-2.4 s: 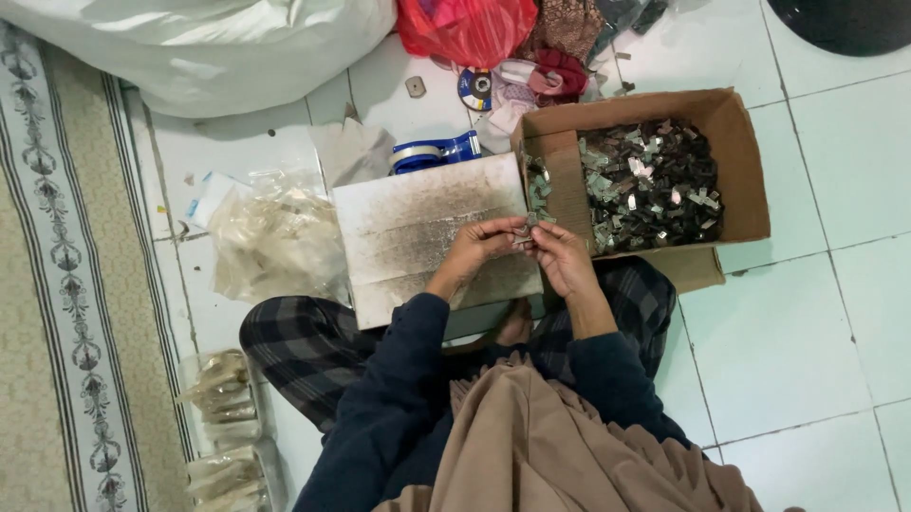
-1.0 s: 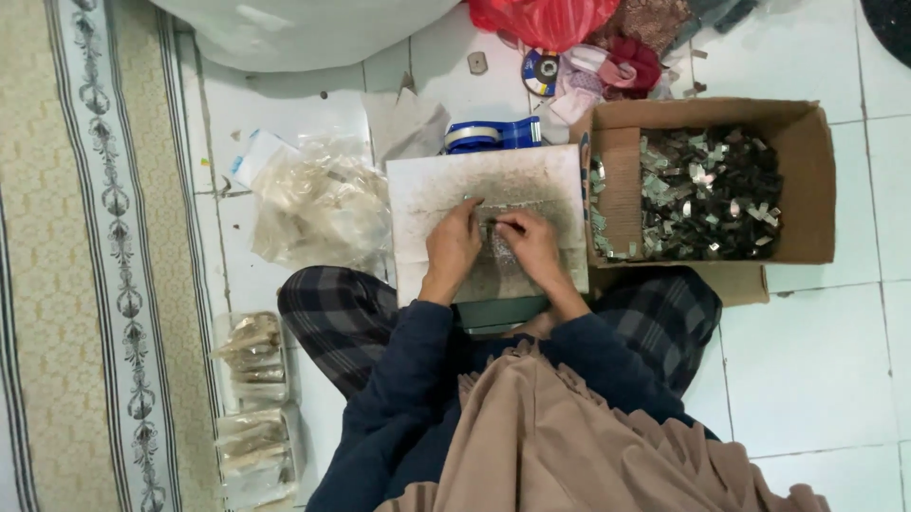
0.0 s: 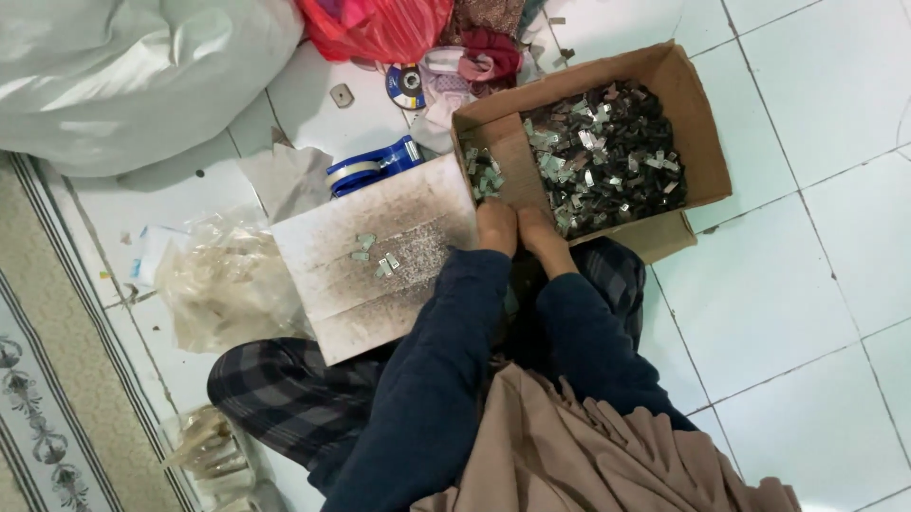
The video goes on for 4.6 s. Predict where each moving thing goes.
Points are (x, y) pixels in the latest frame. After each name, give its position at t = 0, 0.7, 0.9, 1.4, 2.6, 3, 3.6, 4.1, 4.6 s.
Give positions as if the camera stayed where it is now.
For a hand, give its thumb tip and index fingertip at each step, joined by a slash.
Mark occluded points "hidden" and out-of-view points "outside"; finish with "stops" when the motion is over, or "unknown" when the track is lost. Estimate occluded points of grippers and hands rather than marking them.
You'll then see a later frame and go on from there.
bunch of small metal pieces: hidden hidden hidden (511, 226) (506, 239) (517, 238) (478, 243) (397, 257) (376, 261)
left hand: (495, 226)/(496, 220) (496, 225)/(497, 226) (501, 214)/(504, 212) (494, 222)/(497, 212) (494, 241)/(498, 223) (505, 226)/(508, 219) (473, 239)/(474, 226) (392, 260)/(388, 241) (362, 265)/(363, 248)
right hand: (522, 222)/(519, 221) (525, 223)/(523, 232) (529, 219)/(527, 217) (521, 228)/(523, 220) (517, 231)/(518, 225) (530, 232)/(529, 226) (481, 249)/(484, 238) (406, 261)/(403, 242) (383, 265)/(380, 243)

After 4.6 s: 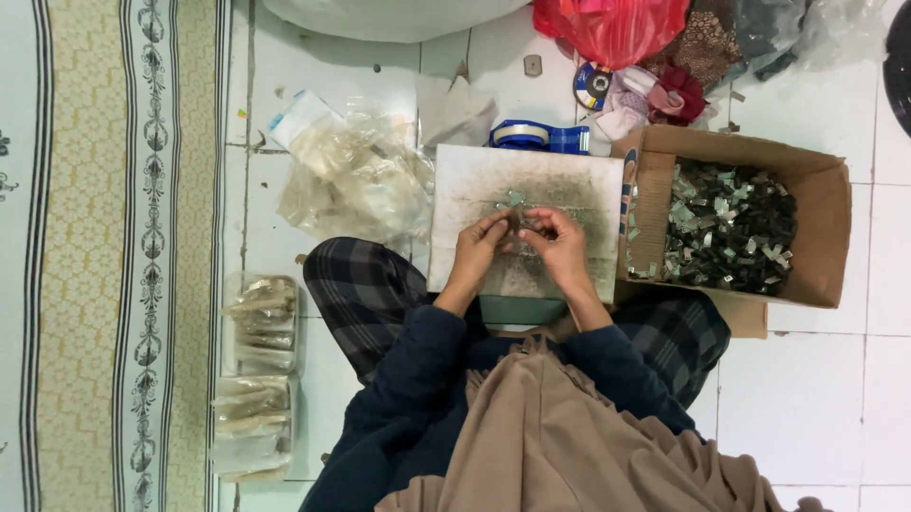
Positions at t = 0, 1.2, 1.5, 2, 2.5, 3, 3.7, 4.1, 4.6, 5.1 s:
bunch of small metal pieces: hidden hidden hidden hidden (629, 242) (627, 251) (585, 236) (524, 220) hidden hidden
left hand: (505, 225)/(510, 211) (622, 245)/(628, 232) (596, 252)/(596, 242) (611, 236)/(604, 240) (629, 229)/(636, 223) (618, 243)/(626, 227) (582, 213)/(587, 218) (524, 205)/(519, 202) (638, 220)/(639, 209) (607, 234)/(601, 242)
right hand: (518, 235)/(527, 215) (615, 254)/(622, 241) (590, 256)/(596, 241) (592, 255)/(590, 253) (622, 248)/(635, 232) (643, 259)/(642, 240) (606, 227)/(594, 224) (530, 215)/(527, 207) (645, 232)/(646, 221) (644, 252)/(643, 242)

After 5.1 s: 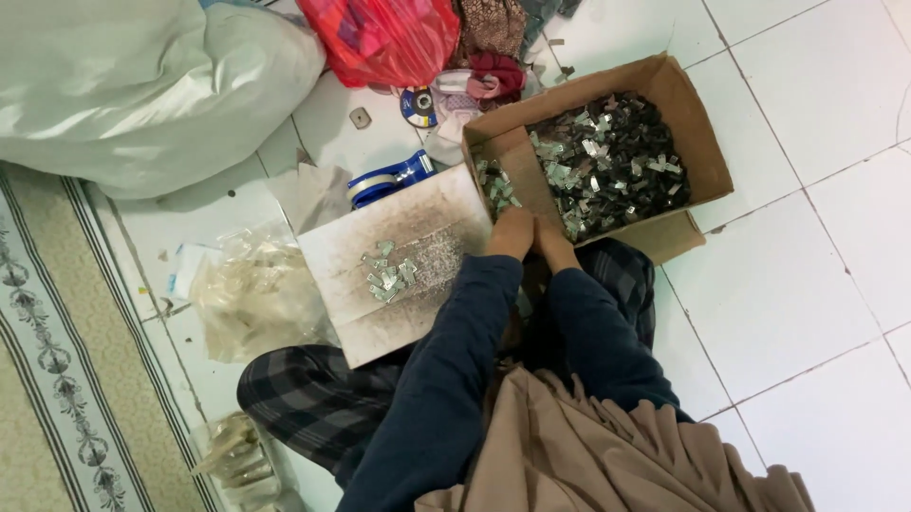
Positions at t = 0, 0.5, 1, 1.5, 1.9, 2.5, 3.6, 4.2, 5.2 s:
bunch of small metal pieces: hidden hidden hidden (528, 233) (529, 231) (525, 230) (520, 224) (519, 222) (476, 245)
left hand: (518, 218)/(518, 227) (515, 219)/(516, 231) (515, 195)/(514, 196) (521, 216)/(521, 210) (521, 226)/(517, 206) (523, 230)/(515, 205) (512, 222)/(507, 200) (513, 221)/(507, 198) (455, 255)/(446, 231)
right hand: (541, 225)/(540, 214) (525, 248)/(528, 244) (519, 240)/(517, 228) (532, 229)/(531, 212) (542, 228)/(538, 209) (529, 228)/(532, 207) (532, 210)/(529, 203) (518, 218)/(511, 217) (503, 223)/(491, 222)

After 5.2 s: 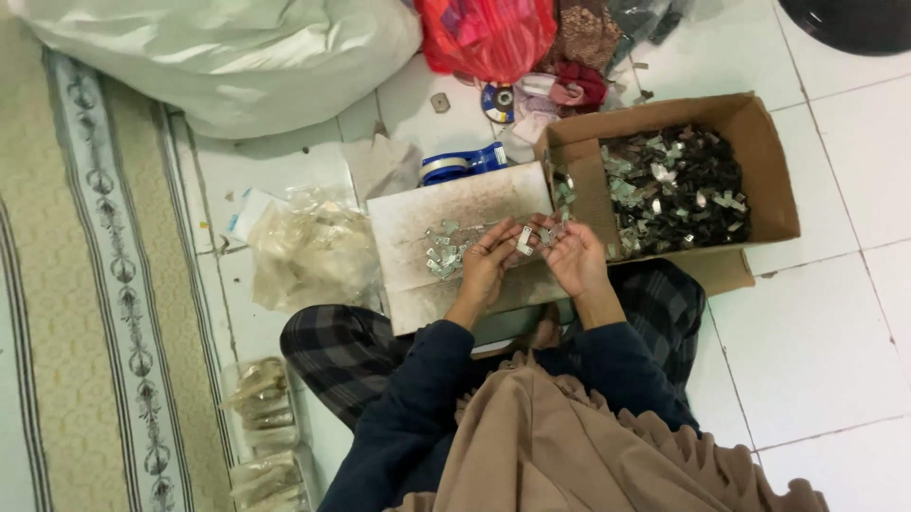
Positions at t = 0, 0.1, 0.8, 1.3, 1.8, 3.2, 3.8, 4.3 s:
bunch of small metal pieces: (538, 238) (522, 241) (434, 247) hidden hidden hidden hidden hidden
small clear plastic bag: hidden hidden hidden hidden hidden (360, 290) (393, 300) (386, 296)
left hand: (515, 243)/(509, 219) (501, 248)/(495, 225) (426, 258)/(420, 225) (341, 267)/(336, 245) (347, 256)/(349, 242) (314, 290)/(292, 281) (402, 308)/(399, 298) (365, 296)/(364, 275)
right hand: (571, 221)/(559, 218) (553, 221)/(537, 218) (448, 245)/(426, 221) (373, 266)/(360, 256) (368, 279)/(367, 280) (389, 274)/(390, 235) (398, 303)/(395, 271) (434, 251)/(432, 228)

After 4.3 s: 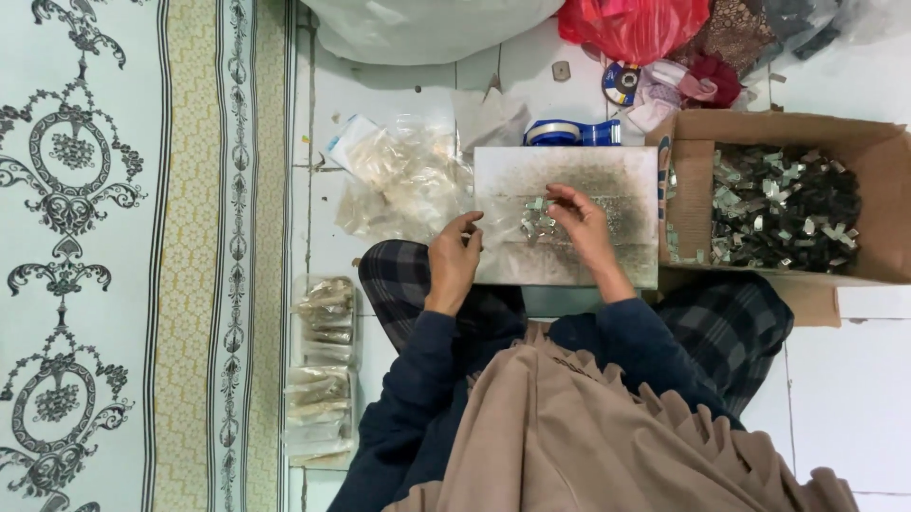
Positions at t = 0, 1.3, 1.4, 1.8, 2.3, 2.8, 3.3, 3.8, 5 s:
small clear plastic bag: (495, 239) (522, 184) (524, 181) (521, 184) (538, 207) (562, 207) (545, 185) (548, 190) (542, 172)
left hand: (475, 234)/(479, 213) (496, 185)/(508, 166) (497, 180)/(508, 157) (493, 181)/(507, 154) (506, 201)/(520, 179) (539, 193)/(549, 170) (515, 179)/(526, 154) (515, 183)/(528, 152) (507, 170)/(519, 133)
right hand: (545, 209)/(549, 186) (548, 175)/(527, 164) (555, 170)/(536, 157) (546, 218)/(546, 189) (558, 222)/(555, 215) (583, 180)/(581, 163) (534, 227)/(535, 208) (539, 235)/(530, 219) (575, 241)/(575, 214)

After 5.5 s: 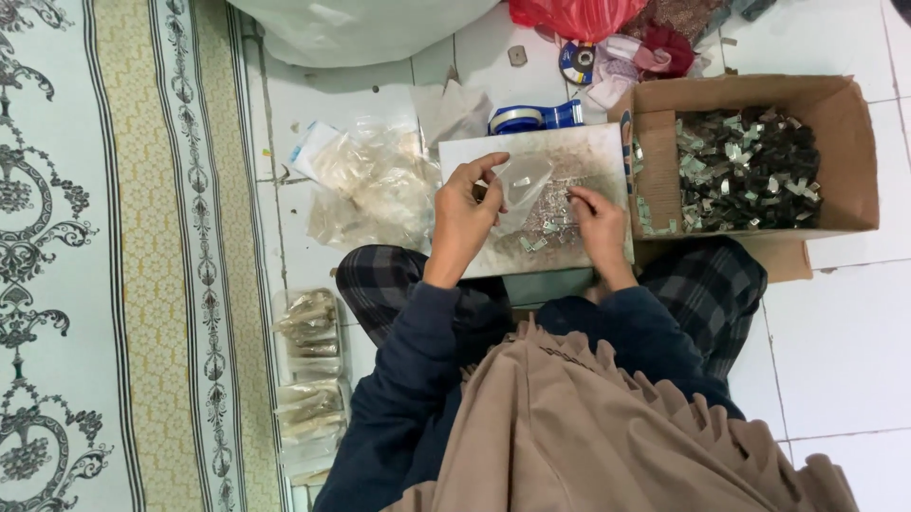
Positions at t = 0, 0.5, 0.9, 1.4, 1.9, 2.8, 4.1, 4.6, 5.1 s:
small clear plastic bag: (522, 186) (524, 195) (486, 182) (488, 180) (507, 179) (492, 173) (502, 176) (525, 195) (525, 194)
left hand: (493, 184)/(502, 157) (498, 184)/(506, 161) (456, 177)/(464, 144) (459, 175)/(466, 140) (477, 177)/(487, 145) (460, 170)/(468, 134) (468, 174)/(476, 137) (494, 190)/(504, 164) (492, 190)/(503, 163)
right hand: (573, 204)/(568, 190) (540, 164)/(539, 153) (506, 217)/(510, 187) (505, 237)/(499, 231) (541, 211)/(538, 194) (503, 239)/(495, 230) (521, 231)/(513, 210) (541, 247)/(535, 241) (570, 225)/(561, 211)

